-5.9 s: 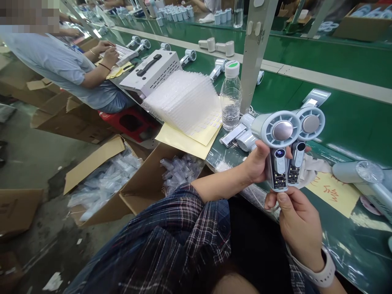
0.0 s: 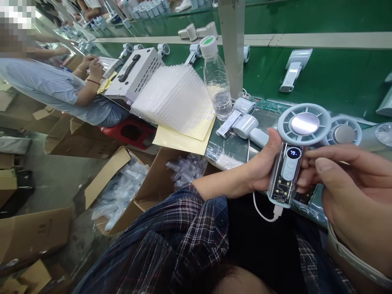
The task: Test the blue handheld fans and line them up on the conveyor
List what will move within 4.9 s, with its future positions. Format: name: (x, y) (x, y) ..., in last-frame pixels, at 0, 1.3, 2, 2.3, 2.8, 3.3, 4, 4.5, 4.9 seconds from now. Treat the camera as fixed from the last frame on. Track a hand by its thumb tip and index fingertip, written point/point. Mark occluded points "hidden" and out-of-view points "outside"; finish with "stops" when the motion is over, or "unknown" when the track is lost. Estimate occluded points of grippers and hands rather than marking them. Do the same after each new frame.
light blue handheld fan: (295, 147) (279, 156) (269, 203) (262, 235) (281, 270) (283, 266) (314, 269) (279, 141) (289, 150)
light blue handheld fan: (337, 139) (306, 154) hidden hidden hidden hidden outside (300, 137) (310, 141)
light blue handheld fan: (251, 131) (251, 131) (286, 124) (305, 135) stops
white charging cable: (262, 216) (237, 188) (234, 174) (232, 166) (225, 177) (226, 174) (235, 170) (255, 209) (252, 212)
black tweezers: hidden hidden hidden (239, 130) (239, 130) (240, 137) (222, 143) (326, 185) (311, 179)
left hand: (273, 127)/(305, 169) (256, 153)/(292, 167) unknown

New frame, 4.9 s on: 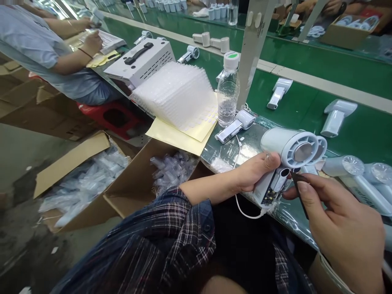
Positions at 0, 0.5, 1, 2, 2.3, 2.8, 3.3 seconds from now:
light blue handheld fan: (285, 163) (282, 164) (285, 171) (218, 147) (229, 139) (233, 145) (233, 135)
light blue handheld fan: (302, 158) (313, 165) (325, 173) (242, 142) (245, 120) (250, 142) (249, 132)
white charging cable: (245, 215) (244, 214) (236, 212) (218, 202) (226, 195) (216, 182) (229, 185)
black tweezers: (300, 190) (298, 182) (304, 207) (249, 173) (236, 165) hidden hidden
left hand: (274, 154)/(291, 177) (278, 158)/(291, 171) (274, 161)/(283, 185) (195, 139)/(231, 159) (217, 138)/(243, 146) (219, 135)/(243, 151) (216, 130)/(239, 142)
right hand: (303, 180)/(294, 177) (302, 189)/(294, 185) (288, 183)/(287, 202) (271, 136)/(270, 139) (240, 150)/(243, 146) outside/(289, 10) outside

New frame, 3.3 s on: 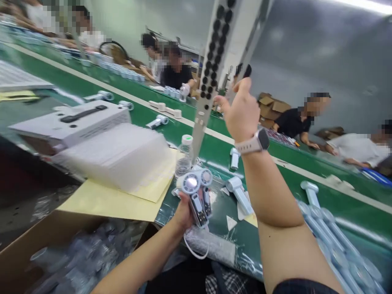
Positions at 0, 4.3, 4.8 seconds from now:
light blue handheld fan: (194, 194) (222, 178) (222, 178)
light blue handheld fan: (206, 189) (216, 192) (216, 192)
light blue handheld fan: (311, 194) hidden (222, 195)
light blue handheld fan: (235, 158) (235, 158) (243, 173)
white charging cable: (195, 253) hidden (238, 224)
right hand: (215, 101)/(225, 105) (258, 151)/(263, 150) (236, 185)/(246, 159)

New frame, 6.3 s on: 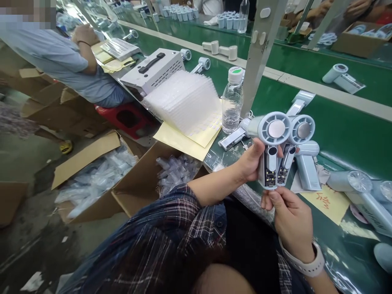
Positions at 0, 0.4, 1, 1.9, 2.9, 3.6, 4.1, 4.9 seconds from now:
light blue handheld fan: (270, 145) (268, 147) (268, 156) (285, 185) (324, 214) (322, 191) (302, 180) (297, 179)
light blue handheld fan: (294, 147) (291, 145) (298, 152) (305, 200) (391, 231) (349, 215) (332, 203) (328, 202)
small white wiping cloth: (320, 176) (320, 176) (320, 176) (329, 202) (357, 194) hidden hidden hidden
left hand: (254, 141)/(277, 159) (248, 136)/(273, 157) (249, 155)/(274, 170) (270, 168)/(284, 201) (322, 219)/(315, 196) (323, 227)/(314, 199) (309, 210)/(295, 186) (312, 198)/(295, 185)
right hand: (268, 188)/(266, 204) (269, 191)/(266, 202) (284, 192)/(275, 203) (337, 193)/(340, 186) (311, 229)/(319, 206) (338, 229)/(331, 211) (322, 216)/(315, 203) (321, 209)/(308, 201)

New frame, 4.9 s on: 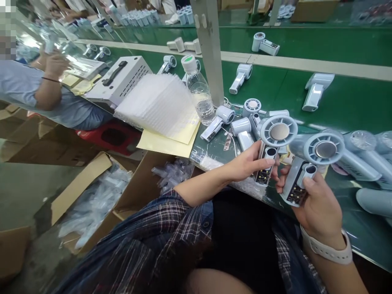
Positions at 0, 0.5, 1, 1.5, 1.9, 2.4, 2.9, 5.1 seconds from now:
light blue handheld fan: (273, 147) (272, 159) (274, 178) (325, 196) (311, 130) (311, 124) (305, 155) hidden
light blue handheld fan: (311, 163) (321, 182) (320, 196) outside (382, 152) (365, 144) (378, 170) hidden
left hand: (284, 160)/(275, 154) (284, 183)/(274, 160) (268, 178)/(261, 168) (354, 267)/(334, 213) (308, 136)/(315, 137) (307, 144)/(288, 132) (302, 155)/(316, 146) unknown
right hand: (300, 170)/(289, 166) (308, 190)/(295, 184) (336, 200)/(297, 181) outside/(351, 200) outside/(346, 148) (361, 141)/(343, 135) (321, 169)/(350, 145) unknown

